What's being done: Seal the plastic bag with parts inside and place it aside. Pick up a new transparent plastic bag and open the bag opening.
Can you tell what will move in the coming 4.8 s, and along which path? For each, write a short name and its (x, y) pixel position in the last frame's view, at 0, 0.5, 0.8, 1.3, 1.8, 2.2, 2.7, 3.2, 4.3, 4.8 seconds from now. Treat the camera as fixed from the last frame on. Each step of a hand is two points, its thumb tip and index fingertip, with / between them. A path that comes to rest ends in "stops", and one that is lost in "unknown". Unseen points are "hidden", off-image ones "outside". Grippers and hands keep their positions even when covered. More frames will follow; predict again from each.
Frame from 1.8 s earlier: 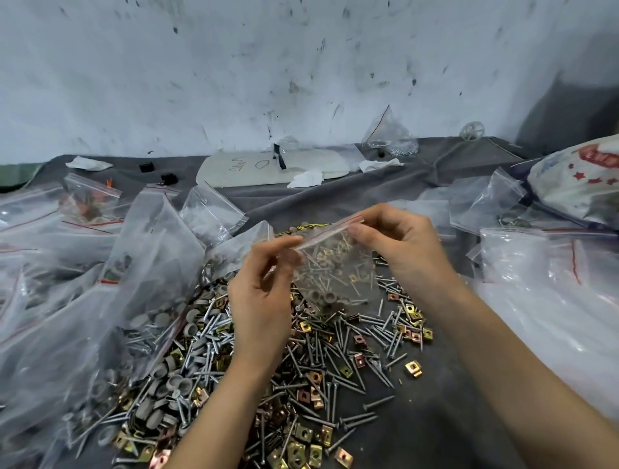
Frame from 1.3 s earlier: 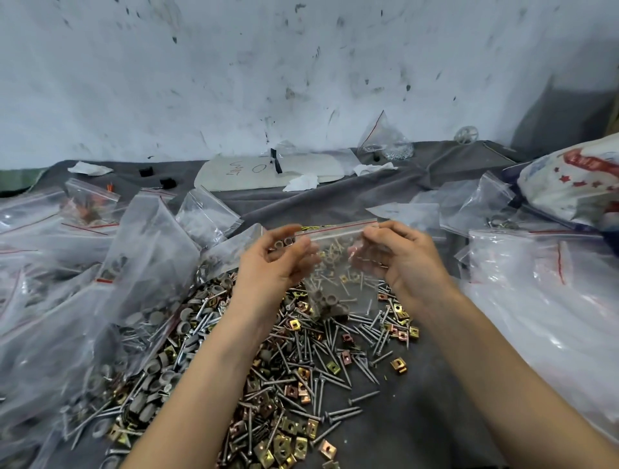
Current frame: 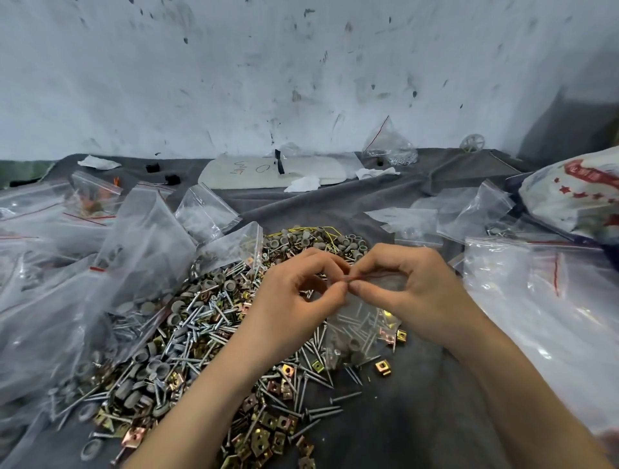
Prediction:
clear zip bag filled with parts: (356, 324) (360, 324) (360, 324) (363, 319) (366, 302) (226, 211) (135, 201) stops
small clear zip bag: (418, 229) (418, 229) (418, 229) (418, 229) (418, 229) (418, 229) (418, 229) (413, 231) (314, 270) (307, 280)
left hand: (346, 283)/(345, 292) (362, 285)/(345, 304) (356, 284)/(360, 309) (356, 281)/(357, 306) (376, 306)/(371, 288) (215, 196)/(228, 192) (255, 251)/(238, 207) (269, 266)/(274, 231) (312, 295)/(311, 252) (288, 289)/(305, 286)
right hand: (347, 289)/(345, 282) (351, 293)/(356, 287) (360, 290)/(367, 292) (373, 280)/(365, 278) (406, 247)/(371, 265) (429, 245)/(408, 262) (390, 252)/(394, 249) (400, 248)/(403, 248) (304, 274)/(314, 289) (325, 273)/(331, 273)

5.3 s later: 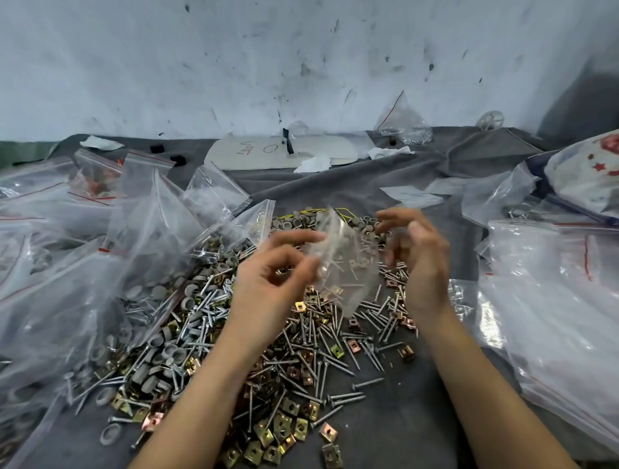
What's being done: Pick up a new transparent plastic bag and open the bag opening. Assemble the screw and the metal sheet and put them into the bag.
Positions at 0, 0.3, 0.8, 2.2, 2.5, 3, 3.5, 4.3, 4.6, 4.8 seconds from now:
small clear zip bag: (343, 261) (318, 260) (273, 355) (332, 332) (314, 339) (313, 344) (314, 343) (323, 312) (321, 309) (321, 293)
silver screw: hidden hidden hidden hidden (354, 249) (347, 266) (345, 262) hidden hidden hidden
silver screw: hidden hidden hidden hidden hidden hidden hidden hidden (368, 229) (344, 232)
left hand: (324, 257)/(321, 280) (261, 240)/(273, 248) (276, 273)/(294, 281) (301, 282)/(304, 287) (300, 283)/(302, 284) (316, 287)/(320, 289) (317, 288)/(319, 288) (299, 263)/(308, 262) (327, 273)/(336, 273) (315, 265)/(325, 261)
right hand: (402, 223)/(376, 220) (344, 301)/(351, 299) (350, 297)/(353, 286) (357, 279)/(355, 276) (360, 242)/(364, 234) (343, 251)/(355, 241) (344, 247)/(353, 239) (356, 263)/(349, 258) (377, 218)/(378, 208) (358, 226)/(355, 208)

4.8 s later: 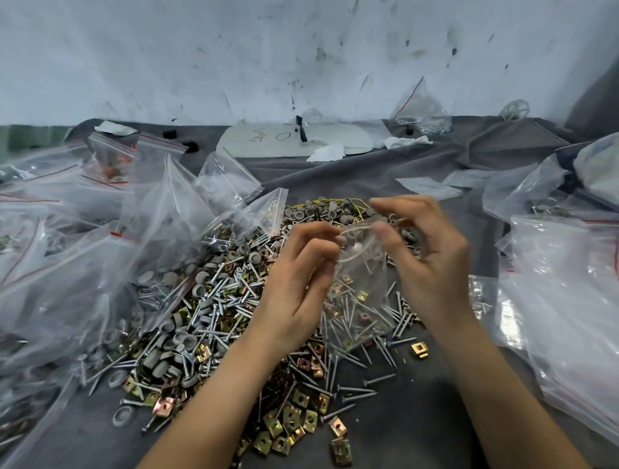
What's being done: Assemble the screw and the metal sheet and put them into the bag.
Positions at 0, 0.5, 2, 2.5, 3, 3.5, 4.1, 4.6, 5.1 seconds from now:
small clear zip bag: (356, 285) (340, 268) (342, 263) (343, 261) (349, 265) (346, 265) (348, 265) (350, 265) (319, 243)
left hand: (329, 255)/(340, 252) (309, 243)/(319, 237) (313, 241)/(324, 240) (311, 240)/(321, 240) (320, 244)/(332, 247) (320, 242)/(330, 243) (320, 243)/(330, 245) (319, 244)/(328, 244) (278, 230)/(291, 227)
right hand: (376, 216)/(374, 197) (393, 291)/(388, 287) (403, 302)/(386, 300) (395, 309)/(395, 308) (387, 182)/(395, 170) (390, 225)/(390, 223) (391, 221)/(394, 225) (395, 182)/(389, 178) (361, 275)/(354, 270)

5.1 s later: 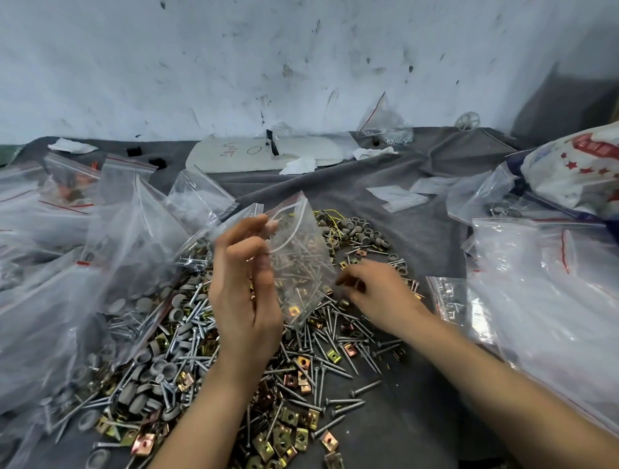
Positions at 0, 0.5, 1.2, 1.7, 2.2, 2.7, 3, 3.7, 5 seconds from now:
small clear zip bag: (300, 259) (300, 258) (304, 249) (318, 256) (320, 264) (313, 262) (312, 264) (290, 262) (324, 281)
square brass metal clip: hidden hidden (330, 254) (330, 264) (321, 260) (312, 256) (310, 258) (340, 246) (335, 234)
left hand: (258, 249)/(271, 245) (263, 247)/(273, 245) (325, 267)/(319, 239) (328, 264)/(327, 261) (317, 258)/(317, 258) (303, 258)/(308, 250) (299, 254)/(307, 248) (275, 240)/(258, 217) (309, 258)/(305, 240)
right hand: (341, 286)/(334, 281) (333, 275)/(326, 269) (337, 261)/(334, 252) (338, 263)/(331, 261) (354, 247)/(342, 250) (325, 273)/(316, 264) (318, 266)/(309, 255) (345, 251)/(341, 246) (337, 227)/(335, 228)

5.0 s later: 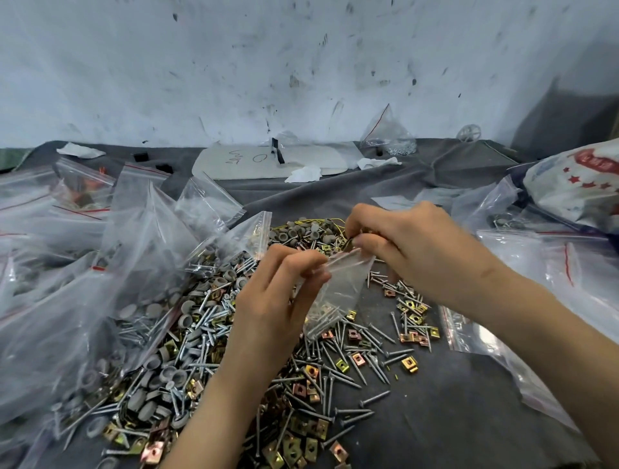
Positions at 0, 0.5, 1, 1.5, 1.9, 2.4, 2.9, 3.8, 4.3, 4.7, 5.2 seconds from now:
small clear zip bag: (337, 290) (344, 295) (352, 296) (324, 279) (308, 272) (316, 269) (331, 268) (350, 279) (353, 280) (355, 291) (354, 293)
square brass metal clip: (348, 244) (354, 267) (337, 257) hidden hidden hidden hidden hidden hidden hidden hidden
square brass metal clip: hidden hidden hidden hidden hidden (374, 270) (347, 276) (355, 287) (352, 286) (361, 300) (355, 301)
left hand: (322, 267)/(319, 249) (332, 275)/(334, 271) (325, 268)/(328, 262) (292, 254)/(292, 249) (274, 247)/(272, 239) (310, 266)/(319, 251) (340, 280)/(338, 268) (352, 292)/(347, 290) (348, 295)/(341, 293) (354, 306)/(353, 300) (348, 308)/(350, 300)
right hand: (350, 238)/(348, 238) (348, 249)/(338, 250) (333, 246)/(339, 240) (357, 294)/(351, 287) (356, 321)/(356, 310) (377, 271)/(370, 260) (351, 280)/(351, 264) (359, 285)/(354, 276) (356, 300)/(355, 290) (366, 303)/(358, 299) (360, 306)/(353, 299)

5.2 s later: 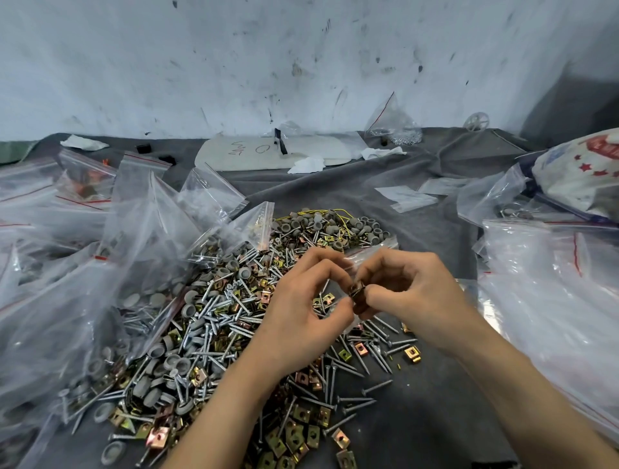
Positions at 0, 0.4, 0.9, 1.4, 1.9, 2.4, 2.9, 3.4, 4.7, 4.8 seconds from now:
small clear zip bag: (356, 282) (351, 317) (351, 325) (352, 307) (351, 308) stops
square brass metal clip: (357, 290) (352, 297) (354, 301) (354, 285) (348, 279) (345, 276) (347, 279) (338, 276) (331, 271) (332, 271)
left hand: (349, 297)/(352, 290) (348, 307)/(343, 301) (344, 314)/(338, 310) (352, 283)/(347, 296) (344, 280)/(343, 295) (339, 277)/(337, 289) (336, 268)/(349, 297) (337, 280)/(331, 288) (334, 280)/(328, 294) (336, 280)/(330, 295)
right hand: (362, 295)/(355, 289) (359, 302)/(348, 299) (359, 309)/(346, 306) (354, 297)/(349, 307) (349, 290)/(350, 280) (345, 284)/(350, 280) (350, 283)/(356, 278) (341, 276)/(349, 276) (340, 277)/(333, 266) (340, 276)/(335, 266)

